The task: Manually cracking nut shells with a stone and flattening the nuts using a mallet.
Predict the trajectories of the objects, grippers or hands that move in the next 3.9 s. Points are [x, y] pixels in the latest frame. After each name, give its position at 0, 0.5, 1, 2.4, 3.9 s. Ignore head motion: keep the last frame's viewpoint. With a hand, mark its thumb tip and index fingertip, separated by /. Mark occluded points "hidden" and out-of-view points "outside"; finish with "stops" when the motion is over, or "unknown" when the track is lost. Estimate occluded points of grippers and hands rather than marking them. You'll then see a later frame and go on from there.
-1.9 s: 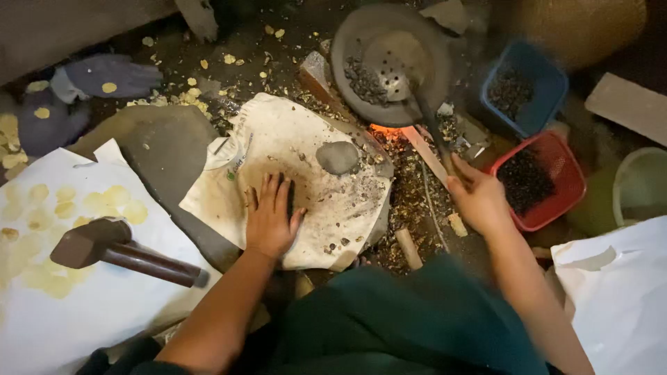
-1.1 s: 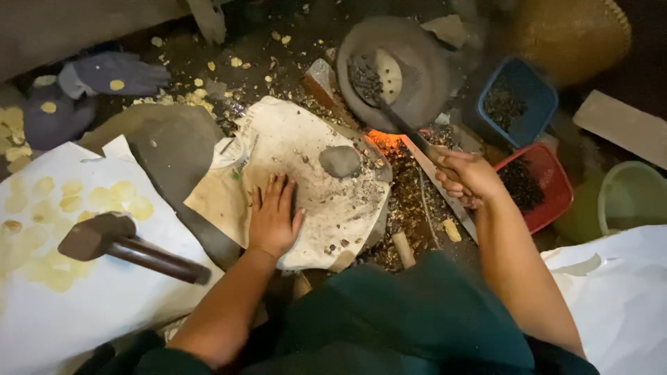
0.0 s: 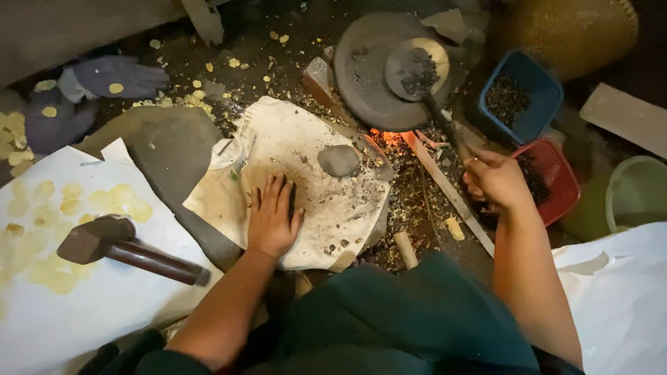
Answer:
long-handled slotted metal ladle: [429, 99] [398, 101] [396, 97] [400, 108] [421, 112]
batch of dark nuts: [419, 73] [385, 79] [383, 68] [388, 82] [395, 92]
right hand: [468, 162]/[464, 148] [446, 153]/[437, 141] [442, 152]/[436, 138] [461, 161]/[453, 146] [476, 171]/[471, 157]

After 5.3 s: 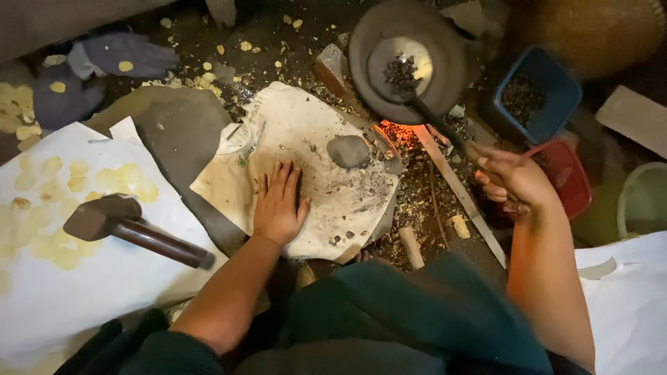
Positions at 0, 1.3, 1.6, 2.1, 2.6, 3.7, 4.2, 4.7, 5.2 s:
long-handled slotted metal ladle: [415, 101] [354, 153] [347, 146] [436, 118] [523, 201] [497, 195] [480, 196] [480, 200] [491, 195]
batch of dark nuts: [400, 74] [330, 141] [299, 159] stops
scoop of dark nuts: [517, 185] [517, 185] [517, 185] [517, 185] [517, 185] [514, 165] [480, 159] [483, 161] [491, 161]
left hand: [307, 199]/[296, 166] [329, 198]/[280, 155] [326, 196]/[285, 152] [310, 189]/[275, 152] [317, 203]/[287, 160] [313, 198]/[289, 158] stops
right hand: [486, 161]/[474, 141] [457, 234]/[449, 208] [446, 241]/[437, 204] [467, 232]/[473, 205] [493, 246]/[513, 233] [500, 240]/[496, 250] [489, 234]/[481, 240] [491, 250]/[482, 245] [504, 254]/[493, 256]

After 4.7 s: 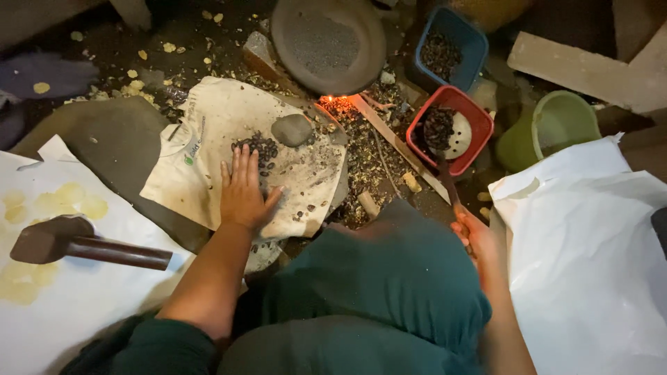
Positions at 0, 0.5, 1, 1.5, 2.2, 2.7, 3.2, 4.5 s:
long-handled slotted metal ladle: [443, 167] [451, 161] [393, 73] [355, 62] [363, 49] [352, 49] stops
red plastic basket: [449, 130] [449, 130] [449, 130] [449, 130] [449, 130] [449, 130] [471, 124] [470, 56]
scoop of dark nuts: [438, 128] [445, 127] [368, 44] [320, 38] [320, 45] stops
left hand: [283, 187]/[252, 150] [281, 187]/[252, 150] [281, 187]/[254, 148] [281, 186]/[252, 147] [280, 187]/[253, 148] [281, 182]/[251, 144] [282, 182]/[251, 144] [267, 166]/[248, 137]
right hand: [461, 215]/[453, 211] [473, 217]/[464, 220] [426, 149]/[424, 135] [395, 130]/[402, 116] [389, 137]/[394, 113] [423, 138]/[406, 143] [467, 168]/[464, 167] [302, 149]/[290, 115]

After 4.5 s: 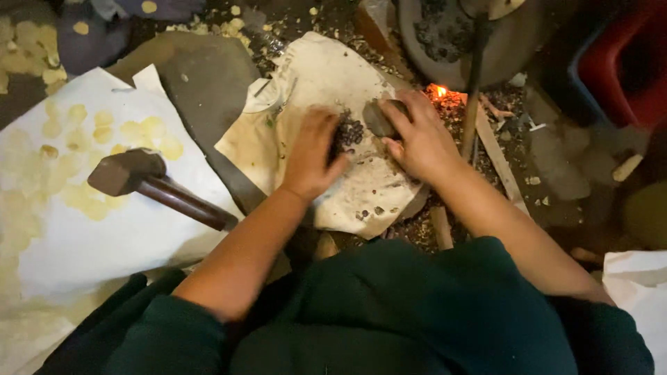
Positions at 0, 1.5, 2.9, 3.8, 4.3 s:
red plastic basket: [628, 65] [628, 65] [628, 65] [638, 43] outside
round grey stone: [382, 117] [393, 141] [387, 122] [376, 126] [376, 126]
left hand: [346, 149]/[333, 113] [349, 146]/[347, 117] [354, 141]/[352, 118] [351, 139]/[349, 105] [355, 139]/[352, 104]
right hand: [389, 139]/[389, 98] [388, 145]/[406, 120] [385, 127]/[396, 105] [635, 71]/[599, 75] outside

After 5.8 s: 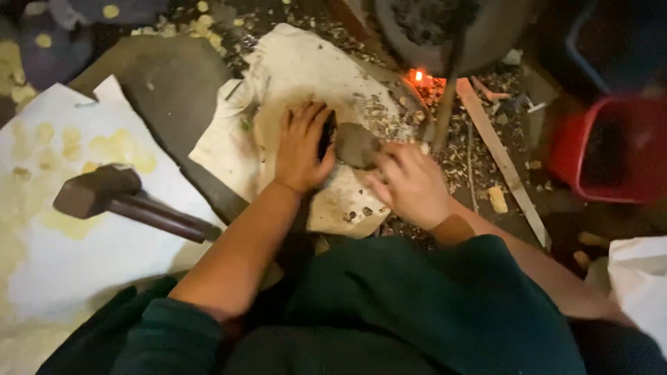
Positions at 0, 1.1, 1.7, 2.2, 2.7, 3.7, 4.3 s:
round grey stone: [356, 145] [347, 131] [356, 128] [354, 124] [354, 132] [352, 124] [363, 130]
batch of dark nuts: [327, 133] [305, 134] [303, 132] hidden hidden [296, 142] hidden
left hand: [333, 149]/[329, 109] [319, 141]/[318, 122] [327, 144]/[323, 130] [317, 139]/[317, 118] [326, 141]/[323, 134] [321, 137]/[320, 120] [321, 135]/[322, 129]
right hand: [374, 171]/[386, 156] [348, 147]/[349, 113] [355, 144]/[366, 113] [348, 134]/[358, 104] [350, 147]/[358, 116] [350, 137]/[362, 107] [360, 144]/[372, 112]

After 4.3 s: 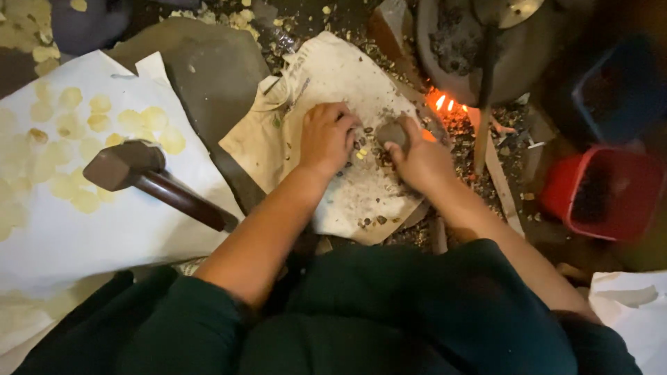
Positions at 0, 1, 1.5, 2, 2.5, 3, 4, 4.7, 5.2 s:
round grey stone: [392, 134] [394, 130] [394, 119] [394, 144] [398, 135] [390, 114] [401, 128] [404, 132] [402, 154]
left hand: [354, 135]/[356, 129] [365, 138]/[360, 127] [354, 132]/[356, 127] [354, 130]/[354, 129] [371, 127]/[370, 125] [315, 134]/[321, 108] [374, 123]/[387, 104] [374, 215]/[369, 207] [374, 220]/[367, 211]
right hand: [389, 147]/[402, 119] [392, 143]/[402, 114] [390, 127]/[402, 102] [392, 157]/[401, 131] [394, 148]/[408, 123] [388, 126]/[400, 101] [400, 144]/[416, 120] [401, 141]/[424, 113] [396, 173]/[403, 138]

